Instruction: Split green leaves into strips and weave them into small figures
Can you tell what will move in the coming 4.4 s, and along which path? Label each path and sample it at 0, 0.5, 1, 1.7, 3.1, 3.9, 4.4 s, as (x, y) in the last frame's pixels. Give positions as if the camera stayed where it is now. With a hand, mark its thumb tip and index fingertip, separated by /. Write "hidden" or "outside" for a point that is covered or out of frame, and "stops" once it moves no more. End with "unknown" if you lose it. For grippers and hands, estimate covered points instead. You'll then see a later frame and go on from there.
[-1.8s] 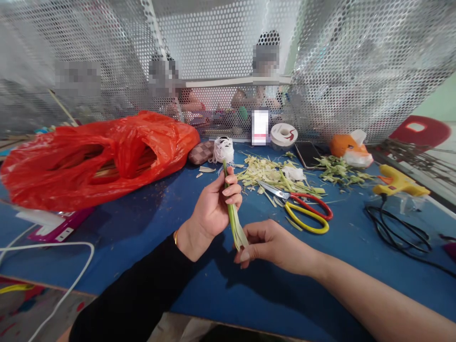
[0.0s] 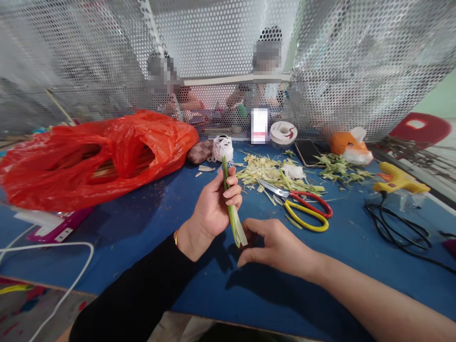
bunch of green leaf strips: (232, 209) (232, 209) (235, 207) (233, 199) (230, 191) (275, 199) (267, 208)
left hand: (224, 172)/(233, 170) (220, 167)/(234, 171) (230, 172)/(243, 173) (231, 175)/(235, 178) (231, 175)/(234, 180) (275, 200)/(273, 223) (290, 190)/(285, 205)
right hand: (236, 261)/(243, 249) (233, 252)/(242, 247) (236, 235)/(242, 246) (244, 244)/(248, 261) (244, 271)/(230, 256) (288, 177)/(285, 183) (286, 180)/(286, 189)

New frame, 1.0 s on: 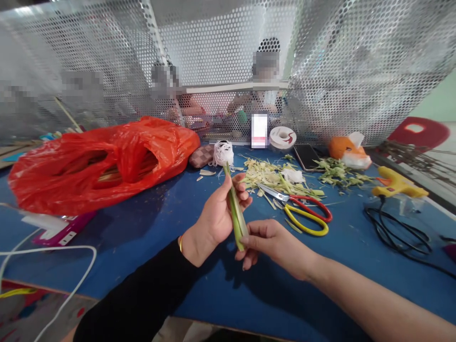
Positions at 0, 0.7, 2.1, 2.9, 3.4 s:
bunch of green leaf strips: (235, 211) (233, 203) (230, 196) (274, 203) (266, 212)
left hand: (230, 177)/(243, 178) (231, 179)/(235, 183) (231, 180)/(234, 185) (274, 204)/(272, 227) (288, 194)/(283, 209)
right hand: (236, 238)/(242, 250) (244, 248)/(248, 264) (244, 275)/(230, 259) (286, 182)/(283, 187) (283, 185)/(284, 193)

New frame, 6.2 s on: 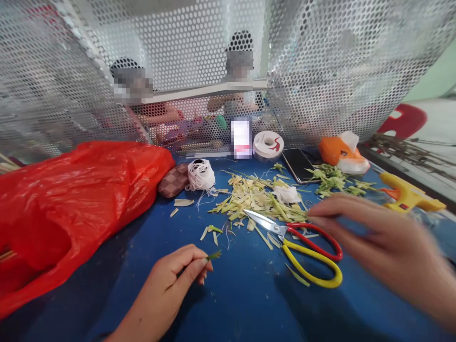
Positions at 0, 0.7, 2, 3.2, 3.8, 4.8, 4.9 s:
bunch of green leaf strips: (212, 256) (219, 269) (221, 270) hidden (214, 255) (217, 258) (217, 259)
scissors with red and yellow handles: (296, 241) (296, 241) (290, 239) (298, 259) (334, 223) (298, 250) (298, 250)
left hand: (205, 258)/(209, 277) (209, 269)/(214, 289) (213, 268)/(219, 285) unknown
right hand: (328, 231)/(319, 223) (268, 192)/(270, 196) (291, 259)/(282, 253) (310, 278)/(295, 260) (332, 232)/(322, 210) (304, 213)/(305, 215) (305, 208)/(306, 214)

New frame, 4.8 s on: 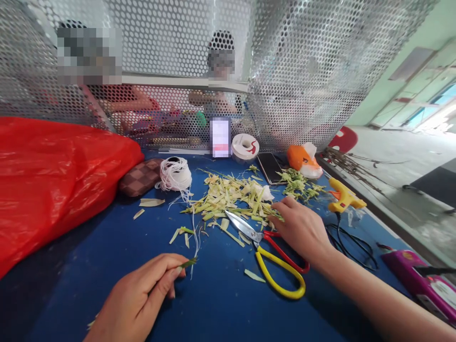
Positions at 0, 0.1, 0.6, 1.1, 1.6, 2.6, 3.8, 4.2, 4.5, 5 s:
bunch of green leaf strips: (187, 264) (187, 265) (186, 264) (188, 266) (188, 267) (189, 268) (142, 240) (139, 241) (114, 329) (101, 336)
scissors with red and yellow handles: (266, 249) (266, 249) (266, 249) (266, 249) (266, 249) (266, 249) (267, 258) (256, 286) (215, 302) (259, 295)
thin pale leaf scrap: hidden hidden (289, 186) (295, 195) (297, 186) hidden hidden hidden hidden hidden
left hand: (180, 269)/(189, 269) (181, 270)/(190, 272) (176, 270)/(185, 268) (177, 273)/(185, 269) (177, 275)/(185, 271) (181, 273)/(189, 271) (130, 255)/(153, 253) (126, 258)/(149, 258) (191, 277)/(197, 286) (185, 272)/(191, 285)
right hand: (273, 214)/(274, 215) (274, 208)/(275, 214) (294, 192)/(296, 200) (294, 191)/(293, 200) (295, 194)/(294, 185) (271, 198)/(272, 203) (291, 270)/(274, 242) (259, 278)/(253, 245) (237, 237)/(237, 253) (266, 257)/(265, 236)

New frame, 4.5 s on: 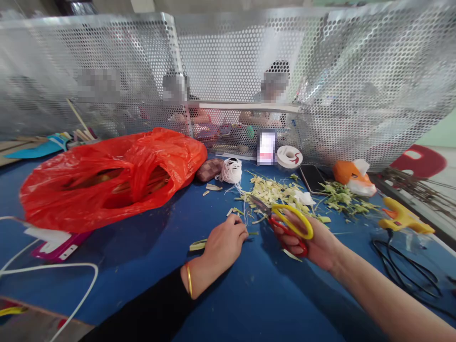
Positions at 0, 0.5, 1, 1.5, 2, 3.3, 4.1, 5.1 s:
bunch of green leaf strips: (201, 245) (197, 244) (209, 243) (210, 245) (209, 244) (213, 227) (206, 215) (209, 192)
scissors with red and yellow handles: (281, 218) (302, 240) stops
piece of thin white thread: (245, 211) (245, 211) (237, 202) (240, 207) (241, 199) (251, 214) (243, 222) (248, 211)
left hand: (245, 233)/(247, 242) (242, 227)/(244, 238) (259, 244)/(259, 251) (262, 251)/(259, 259) (260, 247)/(260, 255) (228, 201)/(230, 208) (219, 195)/(220, 200) (209, 198)/(213, 204)
right hand: (283, 212)/(281, 224) (303, 239)/(303, 226) (236, 197)/(236, 200) (241, 183)/(242, 188) (250, 187)/(251, 191) (272, 198)/(273, 202) (269, 217)/(266, 218) (286, 214)/(286, 223)

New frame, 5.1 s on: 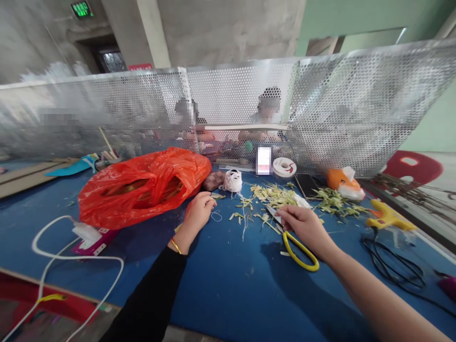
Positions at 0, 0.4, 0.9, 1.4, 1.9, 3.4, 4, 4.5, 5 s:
bunch of green leaf strips: (214, 197) (260, 201) (261, 214) (274, 199) (289, 201) (284, 192) (279, 190) (276, 192) (259, 198)
piece of thin white thread: (246, 211) (277, 200) (283, 194) (284, 193) (288, 196) (283, 193) (277, 192) (275, 195) (272, 191)
left hand: (214, 202)/(217, 206) (267, 190)/(269, 197) (278, 190)/(278, 197) (278, 195)/(280, 203) (284, 201)/(287, 209) (282, 191)/(283, 202) (275, 190)/(277, 194) (271, 192)/(274, 196) (271, 181)/(272, 187)
right hand: (276, 212)/(278, 220) (293, 195)/(295, 208) (290, 191)/(298, 202) (292, 189)/(294, 195) (291, 189)/(294, 197) (281, 190)/(285, 198) (284, 197)/(280, 205) (282, 196)/(279, 207) (281, 192)/(279, 200)

